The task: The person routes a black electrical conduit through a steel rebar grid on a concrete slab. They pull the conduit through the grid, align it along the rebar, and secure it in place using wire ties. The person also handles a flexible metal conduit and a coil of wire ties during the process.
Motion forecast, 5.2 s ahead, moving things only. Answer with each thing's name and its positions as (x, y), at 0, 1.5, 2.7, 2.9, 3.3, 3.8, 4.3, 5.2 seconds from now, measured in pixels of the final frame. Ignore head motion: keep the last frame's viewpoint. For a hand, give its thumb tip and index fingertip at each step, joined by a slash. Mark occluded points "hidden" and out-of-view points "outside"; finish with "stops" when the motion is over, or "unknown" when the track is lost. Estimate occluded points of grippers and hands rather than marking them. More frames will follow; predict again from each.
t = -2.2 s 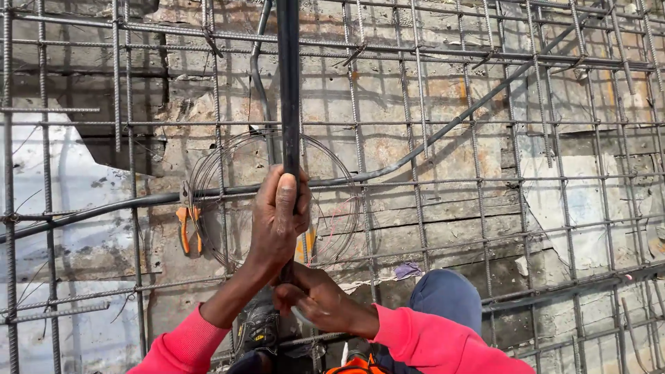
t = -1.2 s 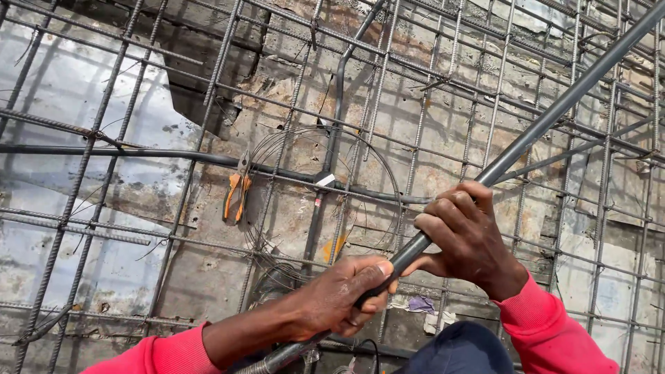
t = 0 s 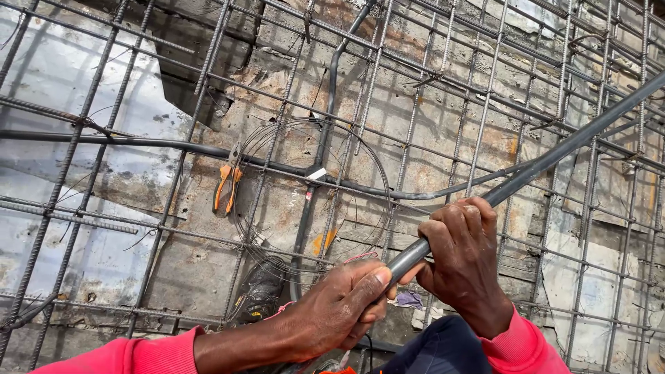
black conduit pipe: (509, 187) (501, 204) (509, 221) (510, 220) (530, 230) (494, 252) (489, 256) (506, 265)
flexible metal spring with pink string: hidden hidden hidden hidden hidden (252, 165) (253, 172) (264, 230)
left hand: (389, 270)/(391, 300) (387, 259)/(385, 286) (368, 289)/(356, 319) (368, 286)/(358, 317) (334, 225)/(325, 216) (334, 210)/(322, 195) (337, 208)/(318, 192) (340, 239)/(324, 230)
right hand: (403, 256)/(425, 233) (395, 268)/(423, 236) (408, 250)/(439, 233) (407, 248)/(438, 231) (403, 233)/(438, 221) (394, 243)/(413, 232) (389, 238)/(412, 234) (401, 255)/(423, 258)

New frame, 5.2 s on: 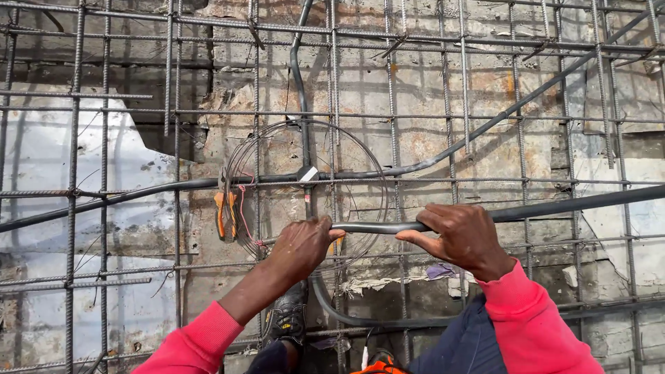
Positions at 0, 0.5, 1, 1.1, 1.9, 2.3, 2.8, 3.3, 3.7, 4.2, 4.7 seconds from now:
black conduit pipe: (514, 213) (543, 213) (568, 218) (545, 203) (507, 143) (498, 173) (481, 161) (485, 157) (485, 156) (485, 160) (520, 201)
flexible metal spring with pink string: (260, 243) (409, 175) (442, 168) (432, 159) (348, 174) (344, 179) (342, 181) hidden hidden hidden (350, 178)
coil of thin tie wire: (306, 192) (306, 192) (304, 192) (302, 196) (295, 201) (293, 203) (306, 209) (295, 205) stops
left hand: (339, 231)/(324, 226) (348, 155)/(379, 130) (347, 153)/(364, 146) (350, 152)/(354, 155) (329, 150)/(363, 153) (324, 160)/(341, 151) (327, 180)/(330, 177) (344, 184)/(343, 170) (337, 181)/(337, 174) (335, 178)/(336, 174) (335, 181)/(333, 159)
right hand: (400, 232)/(424, 229) (539, 215)/(556, 224) (579, 224)/(591, 235) (556, 209)/(576, 229) (430, 153)/(456, 164) (433, 173)/(445, 176) (428, 166)/(438, 169) (420, 158)/(422, 165) (415, 161)/(417, 163) (412, 166)/(416, 165) (456, 184)/(455, 188)

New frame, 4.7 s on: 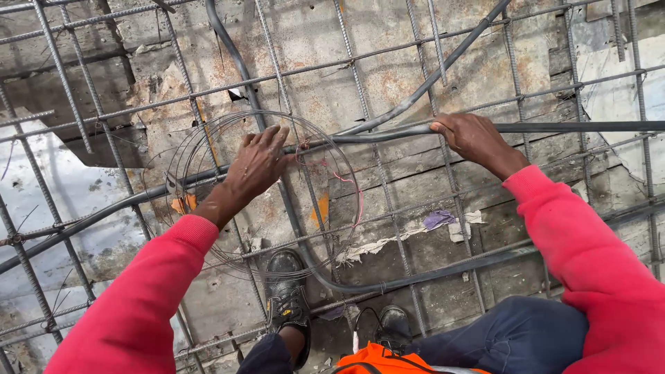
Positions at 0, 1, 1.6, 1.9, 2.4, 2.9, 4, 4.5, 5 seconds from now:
black conduit pipe: (509, 128) (493, 159) (610, 176) (592, 174) (576, 127) (560, 62) (486, 113) (448, 55) outside
flexible metal spring with pink string: (315, 144) (363, 139) (492, 106) (417, 99) (235, 146) hidden hidden hidden (410, 256)
coil of thin tie wire: (262, 194) (274, 179) (248, 183) (235, 207) stops
left hand: (294, 155)/(287, 129) (336, 104)/(337, 115) (323, 118)/(322, 118) (333, 77)/(324, 90) (332, 156)/(330, 138) (350, 225)/(348, 216) (364, 271)/(344, 267) (337, 235)/(338, 254) (372, 205)/(350, 195)
right hand: (433, 124)/(434, 128) (500, 164)/(508, 153) (610, 186)/(625, 185) (579, 184)/(597, 190) (441, 133)/(460, 125) (413, 157)/(447, 116) (383, 191)/(418, 162) (411, 140)/(454, 94) (390, 161)/(374, 139)

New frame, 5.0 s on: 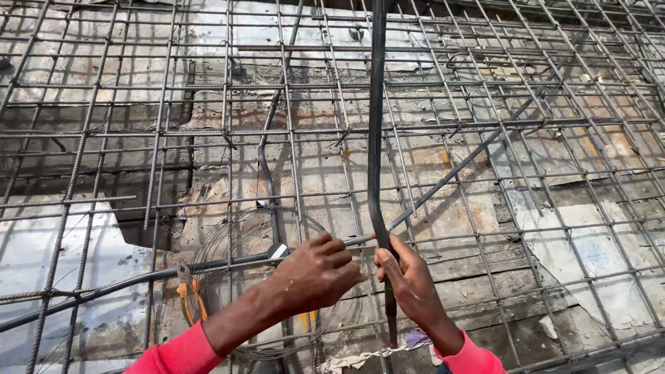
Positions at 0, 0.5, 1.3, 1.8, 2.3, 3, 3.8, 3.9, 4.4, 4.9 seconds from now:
black conduit pipe: (375, 135) (201, 295) (352, 288) (356, 293) (354, 274) (203, 233) (216, 237) (211, 244) (333, 279) (341, 325)
flexible metal spring with pink string: (393, 330) (436, 256) (423, 222) hidden hidden hidden hidden (461, 218) (436, 207) (443, 221)
left hand: (365, 281)/(350, 274) (337, 293)/(314, 288) (331, 314)/(328, 339) unknown
right hand: (379, 251)/(369, 238) (355, 280)/(364, 264) (361, 285)/(382, 250) (371, 277)/(391, 251) (379, 256)/(401, 234) (380, 234)/(401, 222) (378, 226)/(402, 216) (384, 228)/(411, 214) (375, 249)/(389, 226) (383, 283)/(391, 251)

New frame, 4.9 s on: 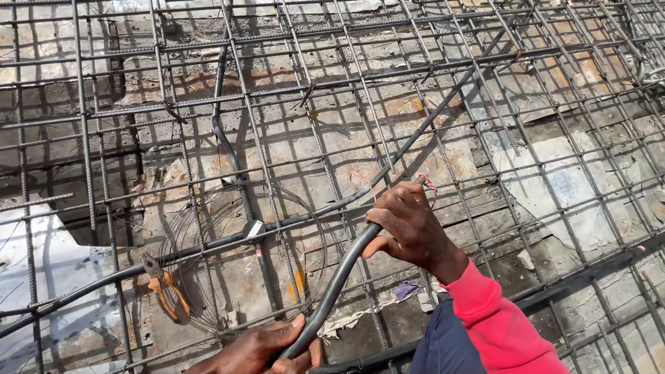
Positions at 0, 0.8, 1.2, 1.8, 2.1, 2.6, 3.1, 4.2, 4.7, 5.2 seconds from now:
black conduit pipe: (324, 308) (332, 301) (325, 311) (312, 307) (297, 161) (336, 146) (310, 94) (189, 224) hidden hidden
flexible metal spring with pink string: (421, 181) hidden hidden hidden outside hidden hidden (491, 209) (438, 231) (438, 231)
left hand: (307, 317)/(321, 360) (321, 325)/(310, 358) (325, 325)/(311, 352) (315, 312)/(300, 337) (297, 177)/(307, 199) outside outside (138, 290)/(133, 304) unknown
right hand: (364, 257)/(369, 221) (363, 254)/(378, 218) (362, 246)/(378, 218) (351, 241)/(369, 214) (369, 224)/(373, 195) (311, 258)/(280, 287) (289, 227)/(266, 258) (611, 197)/(605, 195) (440, 206)/(425, 191) unknown

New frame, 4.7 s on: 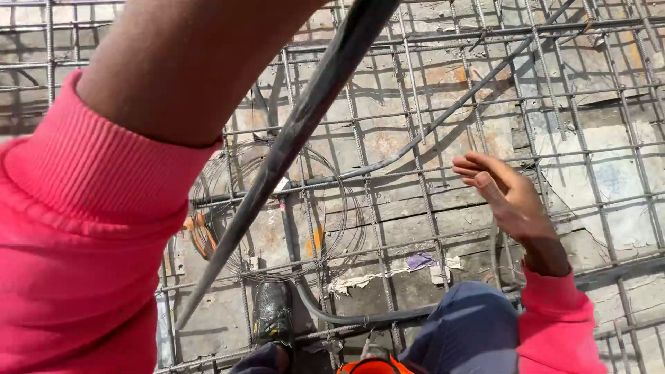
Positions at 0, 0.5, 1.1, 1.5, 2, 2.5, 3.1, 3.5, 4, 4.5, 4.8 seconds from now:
black conduit pipe: hidden hidden (511, 196) (502, 187) (448, 172) (449, 155) (428, 156) (433, 159) (448, 151) (434, 148) (423, 150)
coil of thin tie wire: (279, 208) (279, 208) (279, 208) (271, 201) (244, 208) (187, 230) (203, 222) stops

